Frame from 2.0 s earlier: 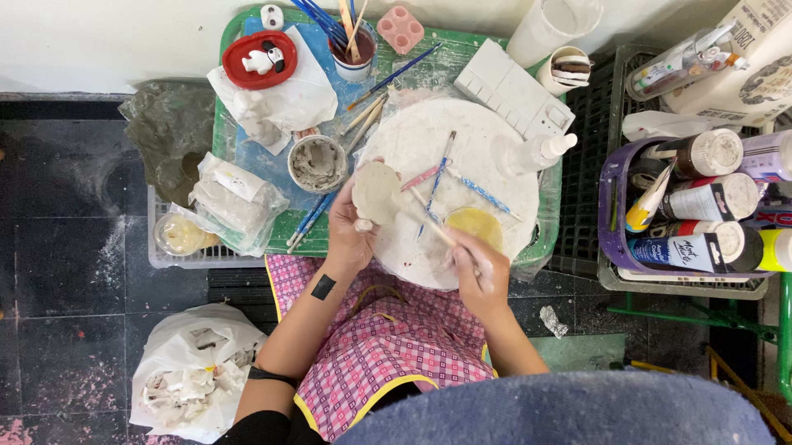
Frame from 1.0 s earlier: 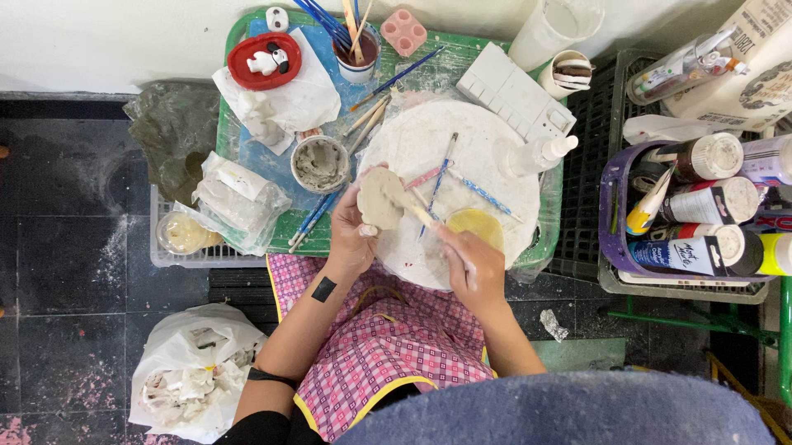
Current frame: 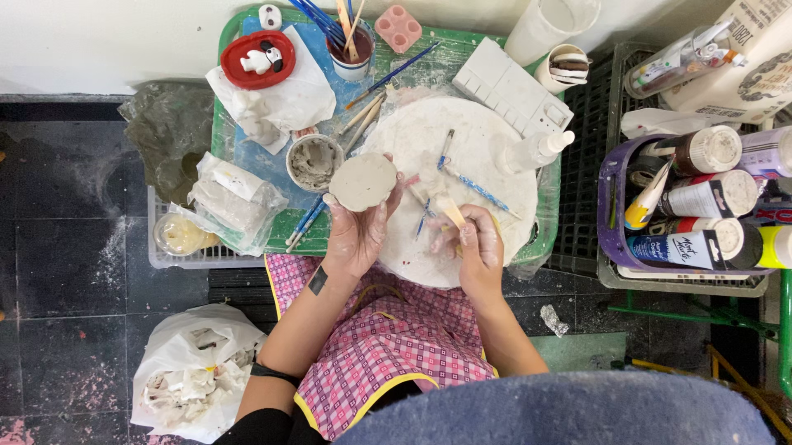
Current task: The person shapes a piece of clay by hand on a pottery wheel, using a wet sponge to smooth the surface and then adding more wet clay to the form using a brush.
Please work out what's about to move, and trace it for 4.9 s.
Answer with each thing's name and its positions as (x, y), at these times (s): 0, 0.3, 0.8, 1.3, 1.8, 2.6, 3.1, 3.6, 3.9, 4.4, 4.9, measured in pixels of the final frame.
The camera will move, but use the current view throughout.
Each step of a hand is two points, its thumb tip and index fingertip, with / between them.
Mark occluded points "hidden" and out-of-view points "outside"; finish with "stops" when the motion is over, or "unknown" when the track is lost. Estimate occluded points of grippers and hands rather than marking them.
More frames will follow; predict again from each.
round grey clay piece: (363, 182) (374, 188) (377, 183) (380, 193) (385, 202) (383, 205) (379, 221) (390, 225) (390, 219) (380, 214) (384, 209)
flat wooden-handled brush: (452, 213) (445, 216) (433, 223) (442, 220) (452, 218) (460, 220) (459, 211) (444, 215) (433, 219) (446, 217) (423, 227)
left hand: (330, 201)/(377, 158) (352, 210)/(378, 162) (382, 217)/(364, 159) (394, 229)/(353, 175) (406, 224)/(368, 206) (380, 241)/(368, 172) (348, 241)/(395, 194) (366, 252)/(397, 199) (370, 247)/(395, 192) (362, 242)/(385, 187) (377, 242)/(377, 180)
right hand: (468, 224)/(457, 217) (451, 230)/(440, 221) (444, 239)/(431, 236) (451, 235)/(435, 239) (458, 229)/(435, 229) (467, 229)/(462, 215) (481, 223)/(482, 216) (466, 229)/(460, 219) (453, 238)/(445, 225) (469, 235)/(464, 224) (445, 246)/(439, 235)

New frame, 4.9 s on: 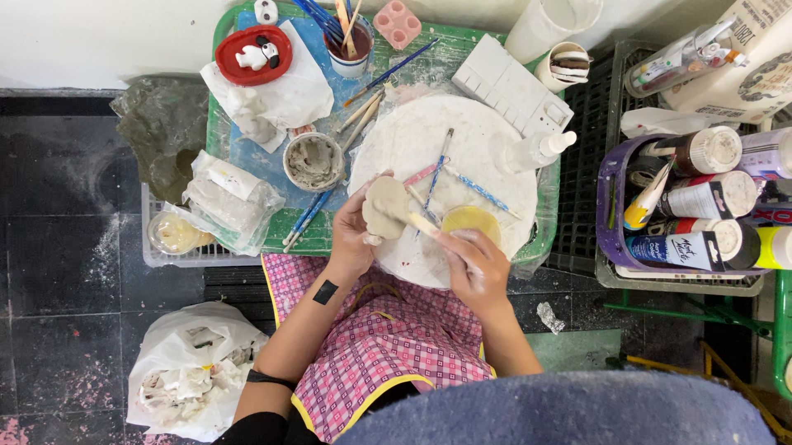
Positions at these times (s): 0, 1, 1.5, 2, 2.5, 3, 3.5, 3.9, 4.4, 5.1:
round grey clay piece: (386, 208) (390, 224) (381, 219) (380, 209) (377, 202) (382, 202) (380, 194) (385, 202) (377, 190) (381, 194)
flat wooden-handled brush: (426, 226) (448, 212) (469, 212) (448, 214) (452, 219) (439, 214) (425, 246) (432, 199) (437, 247) (425, 232)
left hand: (379, 242)/(379, 179) (361, 247)/(398, 199) (335, 215)/(402, 204) (341, 200)/(399, 196) (335, 204)/(388, 183) (346, 215)/(387, 187) (364, 225)/(370, 172) (376, 216)/(380, 178) (365, 223)/(367, 168) (371, 229)/(372, 173)
right hand: (448, 246)/(442, 234) (463, 227)/(465, 212) (482, 219)/(477, 207) (475, 226)/(463, 214) (478, 231)/(470, 218) (462, 231)/(456, 215) (450, 259)/(441, 245) (456, 218)/(447, 202) (458, 257)/(450, 245) (457, 250)/(443, 237)

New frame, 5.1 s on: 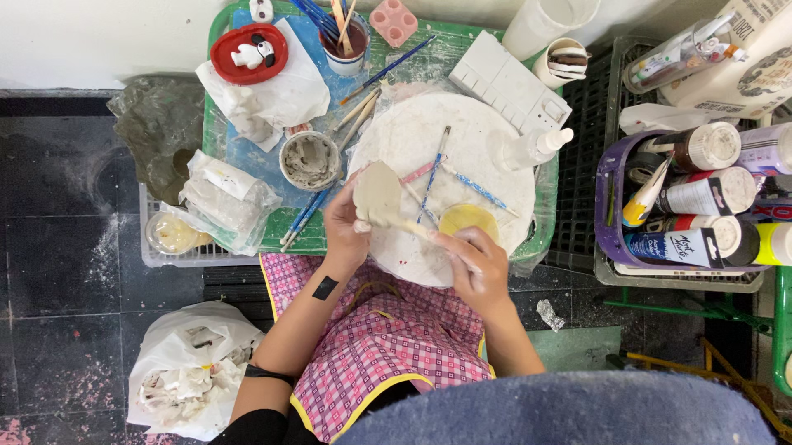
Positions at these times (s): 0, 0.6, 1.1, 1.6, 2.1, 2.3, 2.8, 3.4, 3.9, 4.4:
round grey clay piece: (376, 193) (366, 194) (358, 196) (359, 194) (355, 179) (366, 188) stops
flat wooden-handled brush: (421, 231) (411, 213) (438, 208) (422, 210) (424, 242) (429, 210) (406, 216) (423, 213) (422, 229) (425, 219)
left hand: (366, 229)/(366, 172) (368, 234)/(345, 180) (338, 227)/(360, 175) (333, 217)/(359, 177) (340, 212)/(353, 168) (350, 215)/(363, 169) (368, 219)/(359, 159) (362, 213)/(356, 158) (363, 207)/(358, 158) (378, 220)/(339, 161)
right hand: (453, 249)/(439, 236) (438, 235)/(427, 218) (462, 223)/(455, 211) (443, 229)/(439, 216) (442, 251)/(435, 240) (452, 226)/(446, 215) (432, 240)/(420, 224) (449, 237)/(444, 220) (439, 239)/(432, 232) (445, 235)/(438, 220)

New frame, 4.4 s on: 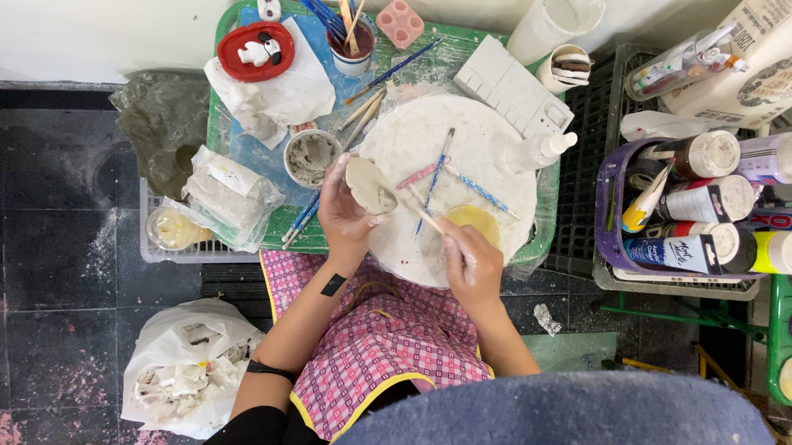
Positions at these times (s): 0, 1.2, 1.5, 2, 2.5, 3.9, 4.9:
round grey clay piece: (370, 185) (390, 188) (396, 213) (392, 222) (373, 205) (368, 200) (376, 194)
flat wooden-handled brush: (429, 220) (438, 224) (478, 212) (432, 219) (443, 238) (432, 230) (523, 223)
left hand: (382, 220)/(345, 160) (390, 195)/(408, 193) (405, 233)/(394, 221) (395, 252)/(362, 172) (371, 231)/(362, 168) (392, 234)/(337, 185) (395, 233)/(348, 172)
right hand: (449, 236)/(442, 220) (466, 244)/(457, 228) (495, 235)/(486, 217) (459, 239)/(451, 227) (468, 254)/(459, 242) (456, 250)/(449, 235) (519, 243)/(515, 224)

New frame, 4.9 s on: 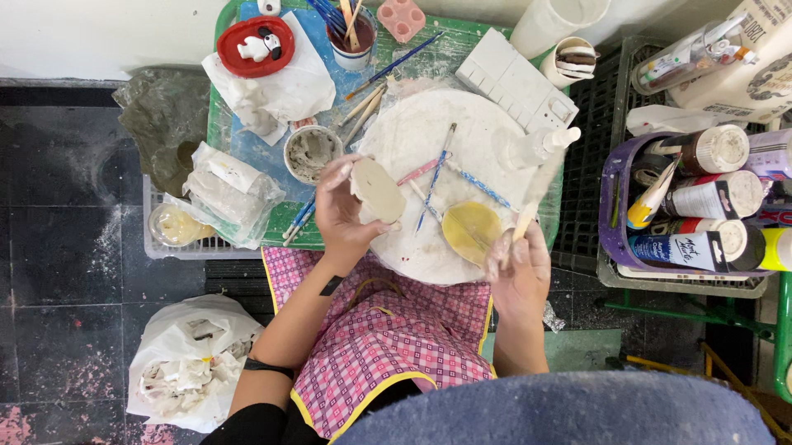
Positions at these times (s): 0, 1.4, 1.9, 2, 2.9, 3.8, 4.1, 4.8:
round grey clay piece: (376, 190) (392, 213) (381, 195) (382, 197) (394, 201) (385, 192) (388, 197) (381, 194)
flat wooden-handled brush: (525, 220) (443, 209) (447, 249) (456, 227) (442, 202) (434, 240) (459, 208) (462, 213)
left hand: (396, 230)/(348, 169) (362, 224)/(405, 189) (350, 219)/(388, 178) (352, 220)/(389, 176) (378, 232)/(393, 171) (372, 224)/(383, 165) (368, 230)/(389, 169) (360, 216)/(382, 166)
right hand: (521, 241)/(517, 221) (466, 226)/(460, 212) (462, 259)/(457, 247) (472, 242)/(470, 230) (456, 218)/(457, 201) (452, 251)/(447, 238) (469, 221)/(469, 206) (473, 229)/(472, 213)

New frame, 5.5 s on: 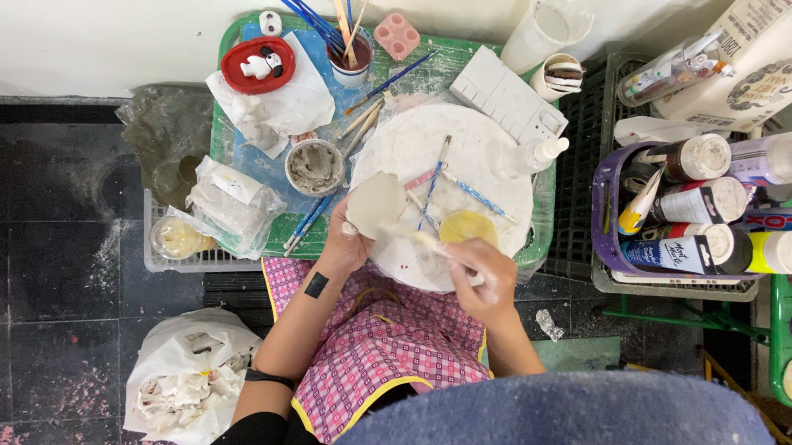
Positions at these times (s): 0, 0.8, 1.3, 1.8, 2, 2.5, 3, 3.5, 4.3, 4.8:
round grey clay piece: (375, 205) (379, 218) (380, 214) (379, 214) (374, 208) (379, 200) (369, 186) (363, 181) (368, 188) (371, 193)
flat wooden-handled brush: (433, 244) (460, 198) (437, 221) (440, 209) (434, 214) (430, 211) (431, 216) (414, 246) (424, 233) (432, 212)
left hand: (347, 229)/(380, 183) (345, 229)/(389, 193) (348, 225)/(389, 192) (345, 222)/(386, 193) (337, 218)/(381, 188) (359, 229)/(377, 178) (354, 213)/(360, 172) (361, 207)/(346, 167) (363, 215)/(355, 165) (354, 215)/(364, 170)
right hand: (451, 258)/(445, 243) (472, 218)/(473, 206) (456, 238)/(450, 226) (458, 223)/(457, 213) (455, 232)/(450, 222) (451, 229)/(445, 219) (453, 234)/(450, 221) (434, 262)/(429, 251) (443, 252)/(438, 242) (448, 229)/(448, 213)

